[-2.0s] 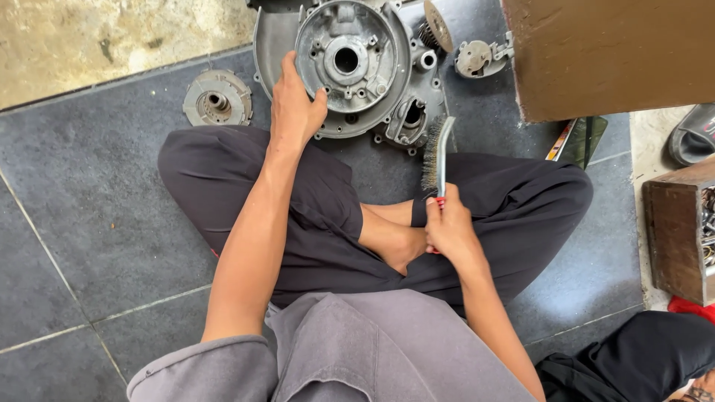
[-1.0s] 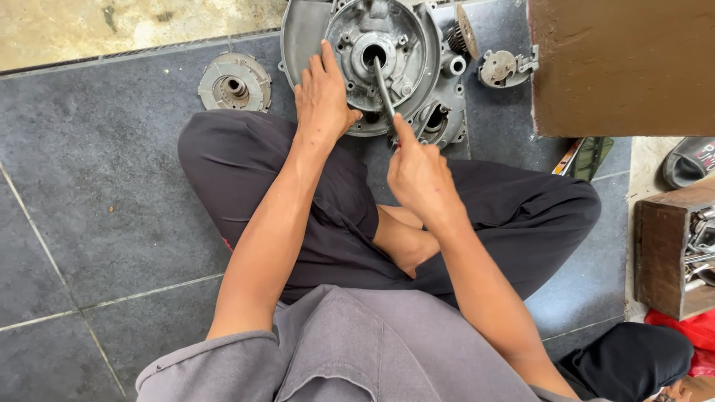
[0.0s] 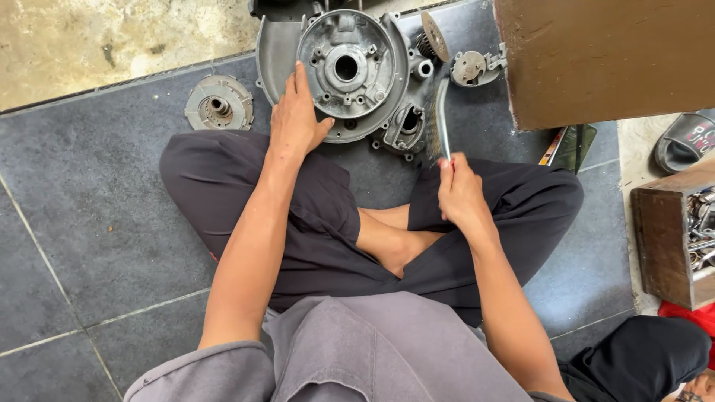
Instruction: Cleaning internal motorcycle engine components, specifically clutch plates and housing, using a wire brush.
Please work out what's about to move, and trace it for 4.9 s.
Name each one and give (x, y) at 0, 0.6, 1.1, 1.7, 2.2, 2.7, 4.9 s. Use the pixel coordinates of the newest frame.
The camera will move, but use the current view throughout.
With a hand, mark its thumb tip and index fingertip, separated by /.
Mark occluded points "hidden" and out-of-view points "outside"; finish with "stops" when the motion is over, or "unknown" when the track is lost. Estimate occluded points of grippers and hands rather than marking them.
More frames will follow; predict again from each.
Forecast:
wire brush with red handle: (444, 136) (443, 151) (440, 160) (438, 135) (423, 154) (401, 162) (289, 93)
left hand: (327, 123)/(295, 65) (327, 121)/(301, 77) (327, 122)/(308, 86) (339, 108)/(319, 76) (427, 186)/(411, 177) (387, 183)/(389, 189) (293, 130)/(289, 121)
right hand: (445, 164)/(440, 168) (445, 176)/(439, 181) (436, 182)/(428, 181) (435, 161)/(426, 163) (401, 200)/(414, 171) (419, 202)/(411, 173) (575, 119)/(598, 76)

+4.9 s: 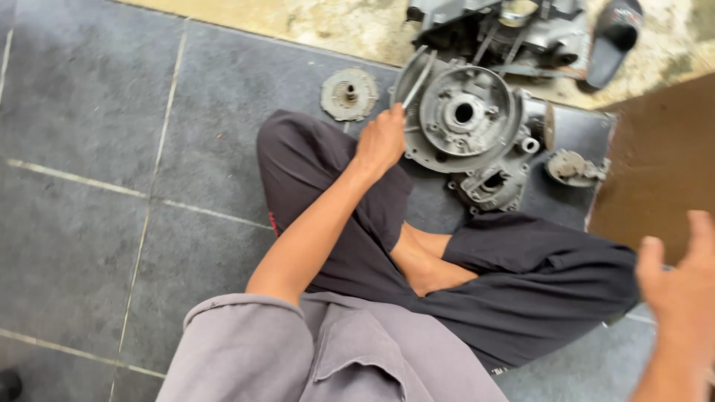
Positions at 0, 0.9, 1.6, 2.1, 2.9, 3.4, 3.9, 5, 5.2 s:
wire brush with red handle: (410, 97) (414, 84) stops
left hand: (394, 127)/(395, 119) (400, 111)/(401, 100) (402, 108)/(401, 96) stops
right hand: (657, 246)/(700, 219) (603, 282)/(665, 312) (600, 310)/(622, 315) (605, 306)/(612, 312) (624, 308)/(609, 314) (596, 312)/(611, 310) (617, 306)/(610, 313) (618, 305)/(609, 313) (612, 303)/(605, 311)

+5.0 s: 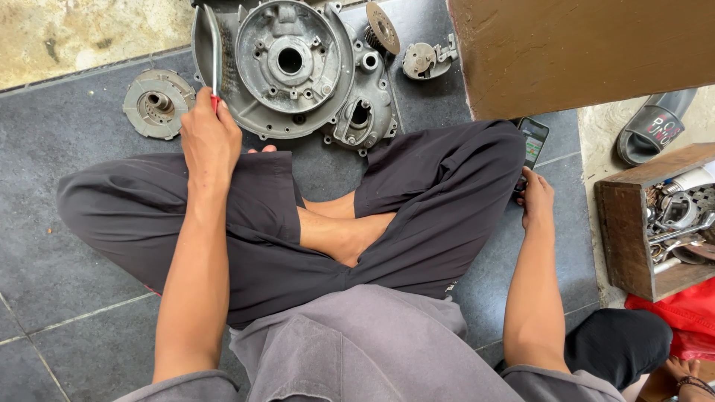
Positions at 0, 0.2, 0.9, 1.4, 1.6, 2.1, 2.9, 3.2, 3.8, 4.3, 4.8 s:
wire brush with red handle: (216, 74) (214, 72) (212, 77) (212, 75) (216, 83) (217, 85) (217, 86) (219, 81) (228, 96) stops
left hand: (219, 105)/(212, 93) (218, 103)/(211, 90) (217, 108)/(210, 95) (218, 104)/(209, 90) (223, 115)/(214, 102) (223, 115)/(213, 102) (222, 116)/(216, 103) (227, 112)/(219, 98) (232, 129)/(227, 125) stops
right hand: (524, 168)/(522, 177) (519, 168)/(519, 176) (513, 176)/(515, 176) (515, 176)/(517, 175) (520, 173)/(519, 174) (530, 161)/(523, 174) (534, 151)/(528, 172) (538, 156)/(529, 175) (550, 178)/(524, 174) stops

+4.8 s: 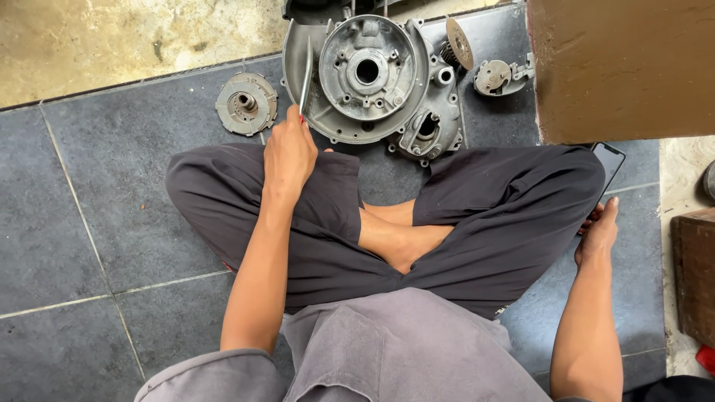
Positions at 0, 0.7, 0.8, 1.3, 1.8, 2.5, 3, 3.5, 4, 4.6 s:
wire brush with red handle: (304, 96) (307, 90) (307, 66) (311, 87) (305, 98) (302, 72) (303, 89) (301, 81) (306, 64) (300, 77)
left hand: (304, 128)/(298, 119) (308, 123)/(302, 116) (306, 99)/(302, 95) (308, 122)/(299, 104) (305, 129)/(292, 110) (308, 99)/(292, 83) (305, 114)/(291, 102) (313, 114)/(296, 92) (311, 95)/(297, 70) (310, 109)/(292, 88)
right hand: (619, 202)/(586, 199) (613, 200)/(585, 202) (611, 199)/(584, 204) (607, 201)/(581, 204) (611, 199)/(584, 204) (607, 199)/(585, 197) (608, 197)/(589, 195) (611, 209)/(593, 205) (601, 195)/(585, 190) (599, 196)/(586, 189)

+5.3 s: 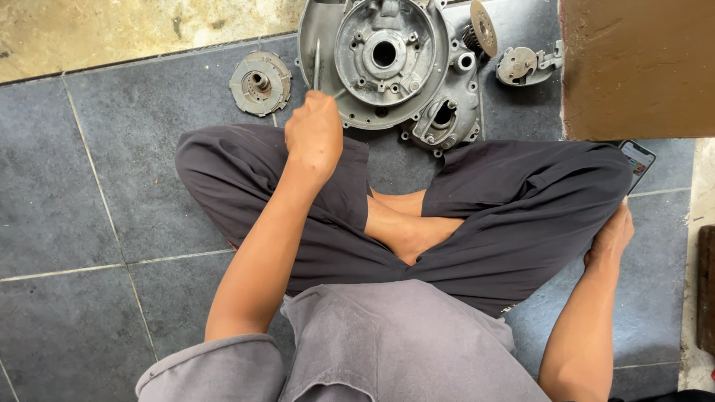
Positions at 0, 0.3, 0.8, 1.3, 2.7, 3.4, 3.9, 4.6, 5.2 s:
wire brush with red handle: (316, 85) (321, 53) (314, 81) (319, 82) (311, 65) (315, 79) (315, 80) (310, 72) (309, 73)
black smartphone: (637, 165) (639, 166) (628, 174) (629, 178) (615, 179) (622, 180) (624, 178) (616, 179) (613, 179)
left hand: (321, 120)/(318, 115) (327, 86)/(311, 63) (324, 127)/(309, 108) (339, 125)/(313, 111) (309, 98)/(304, 91) (317, 110)/(311, 105) (316, 111)/(310, 106) (309, 104)/(301, 90) (309, 102)/(302, 91)
right hand: (628, 196)/(611, 192) (630, 197)/(614, 193) (621, 205)/(605, 203) (637, 183)/(613, 196) (642, 169)/(625, 188) (649, 154)/(631, 176) (647, 171)/(626, 188) (603, 203)/(612, 200) (597, 198)/(610, 198)

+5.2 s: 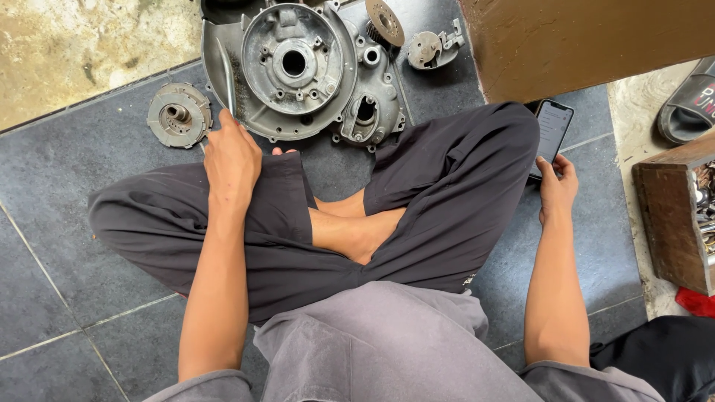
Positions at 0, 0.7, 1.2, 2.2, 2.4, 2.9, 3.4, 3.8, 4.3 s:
right hand: (539, 158)/(552, 156) (543, 156)/(548, 156) (531, 158)/(548, 158) (558, 146)/(553, 155) (572, 125)/(564, 138) (566, 114)/(560, 136) stops

